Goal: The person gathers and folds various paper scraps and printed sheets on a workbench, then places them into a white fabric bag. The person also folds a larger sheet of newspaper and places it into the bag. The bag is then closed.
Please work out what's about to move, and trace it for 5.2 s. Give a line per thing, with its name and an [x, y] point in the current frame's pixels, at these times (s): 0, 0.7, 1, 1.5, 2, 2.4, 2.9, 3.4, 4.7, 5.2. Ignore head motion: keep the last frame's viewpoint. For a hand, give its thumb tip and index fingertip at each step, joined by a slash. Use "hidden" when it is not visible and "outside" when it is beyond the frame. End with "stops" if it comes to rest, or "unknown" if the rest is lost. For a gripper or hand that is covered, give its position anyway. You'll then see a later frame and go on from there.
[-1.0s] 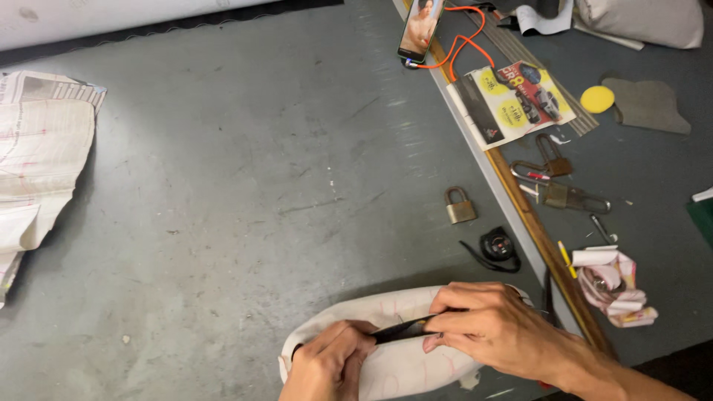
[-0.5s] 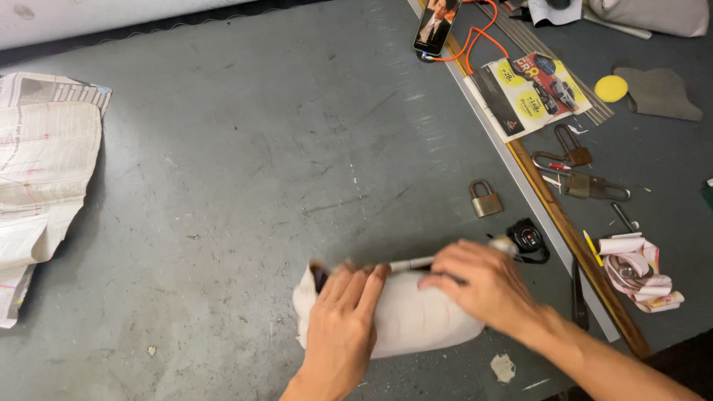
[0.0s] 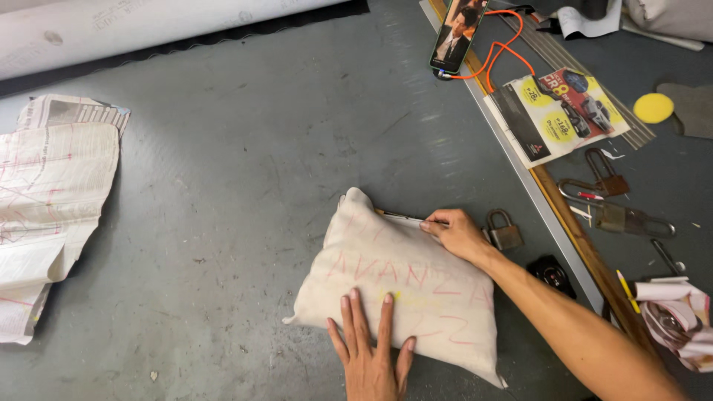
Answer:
white fabric bag with red lettering: [396, 287] [340, 187] [324, 158] [297, 117] [276, 122] stops
wide newspaper pattern sheet with red and black lines: [50, 200] [50, 200] [50, 200] [50, 200] [50, 200] [50, 200] [50, 200] [76, 228] [290, 318] [260, 341]
narrow newspaper pattern sheet with dark printed panel: [78, 113] [78, 113] [78, 113] [78, 113] [78, 113] [78, 113] [33, 266] [135, 331] [76, 336] [76, 336]
newspaper pattern sheet with car photo and greenish tables: hidden hidden hidden hidden hidden hidden outside outside [1, 238] [30, 249]
left hand: [412, 335]/[385, 297] [377, 223]/[346, 187] [352, 191]/[322, 159] [309, 166]/[287, 137] [260, 389]/[232, 371] outside/[112, 399] [58, 281]/[51, 269] [222, 370]/[221, 346] [54, 268]/[44, 262] [35, 298]/[25, 296]
right hand: [422, 223]/[425, 226] [392, 188]/[394, 189] [396, 189]/[396, 185] [384, 195]/[390, 170] [383, 190]/[388, 166] [412, 196]/[419, 178] [311, 265]/[308, 249] [157, 269]/[160, 249] outside [305, 357]/[307, 316]

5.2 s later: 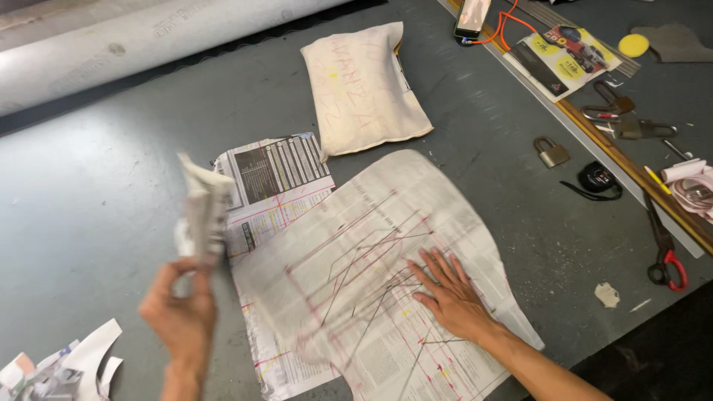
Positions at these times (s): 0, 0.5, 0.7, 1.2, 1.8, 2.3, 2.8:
wide newspaper pattern sheet with red and black lines: [384, 278] [406, 284] stops
newspaper pattern sheet with car photo and greenish tables: [204, 217] [411, 290] [429, 288] [396, 295] [446, 229] [448, 265] [398, 287]
left hand: [202, 265]/[194, 263] [429, 347]/[421, 341] [439, 346]/[427, 341] [328, 345]/[323, 334] [435, 308]/[381, 287] [400, 336]/[375, 318] [306, 376]/[284, 365]
right hand: [416, 293]/[410, 258] [465, 274]/[435, 272] [491, 270]/[450, 275] [483, 302]/[470, 289] [491, 301]/[499, 283] [528, 309]/[512, 307] [508, 378]/[518, 396]

